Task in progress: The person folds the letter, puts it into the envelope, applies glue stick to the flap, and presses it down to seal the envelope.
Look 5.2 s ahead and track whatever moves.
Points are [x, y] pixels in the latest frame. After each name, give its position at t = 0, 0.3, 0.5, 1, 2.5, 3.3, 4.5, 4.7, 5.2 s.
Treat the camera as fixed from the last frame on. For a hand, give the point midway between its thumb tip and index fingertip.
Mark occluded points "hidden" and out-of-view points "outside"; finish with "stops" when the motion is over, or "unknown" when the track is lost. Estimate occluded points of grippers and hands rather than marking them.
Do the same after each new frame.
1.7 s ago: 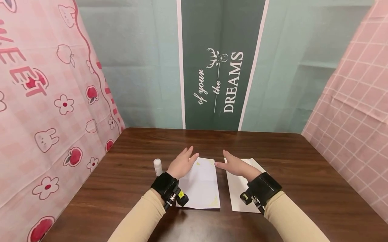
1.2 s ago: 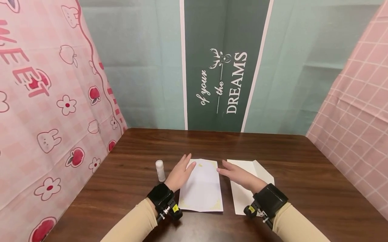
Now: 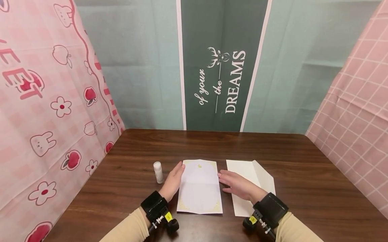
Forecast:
white letter paper with yellow decorations: [200, 186] [200, 183] [200, 183] [202, 182] [203, 182] [203, 179] [205, 174] [205, 177] [208, 181]
left hand: [186, 166] [183, 163] [184, 161] [189, 161] [192, 163] [192, 161] [200, 169] [204, 171] [208, 176]
right hand: [224, 175] [224, 176] [224, 176] [224, 177] [214, 198] [212, 201] [219, 185] [219, 180] [220, 173]

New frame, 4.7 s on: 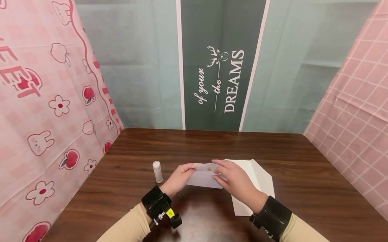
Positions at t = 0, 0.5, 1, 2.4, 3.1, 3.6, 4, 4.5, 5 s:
white letter paper with yellow decorations: [204, 175] [208, 180] [210, 181] [205, 176] [204, 176] [203, 174] [202, 176] [201, 179] [201, 183]
left hand: [204, 170] [208, 175] [205, 167] [194, 160] [190, 162] [188, 169] [186, 177] [184, 187] [182, 192]
right hand: [219, 179] [220, 172] [219, 172] [227, 170] [227, 170] [225, 172] [225, 177] [223, 187] [223, 194]

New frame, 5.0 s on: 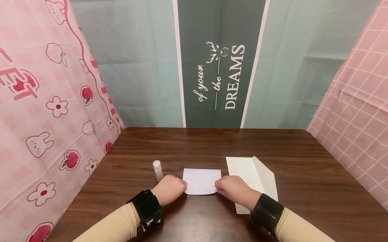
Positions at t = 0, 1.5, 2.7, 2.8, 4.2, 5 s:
left hand: [183, 191] [195, 189] [197, 186] [197, 185] [203, 180] [201, 182]
right hand: [224, 193] [221, 194] [211, 185] [210, 184] [205, 179] [204, 180]

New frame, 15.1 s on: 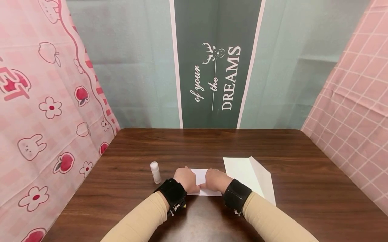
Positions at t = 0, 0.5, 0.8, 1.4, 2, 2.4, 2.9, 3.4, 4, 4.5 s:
left hand: [197, 188] [197, 187] [197, 187] [197, 187] [197, 187] [197, 186] [197, 186] [197, 186] [197, 186] [197, 179]

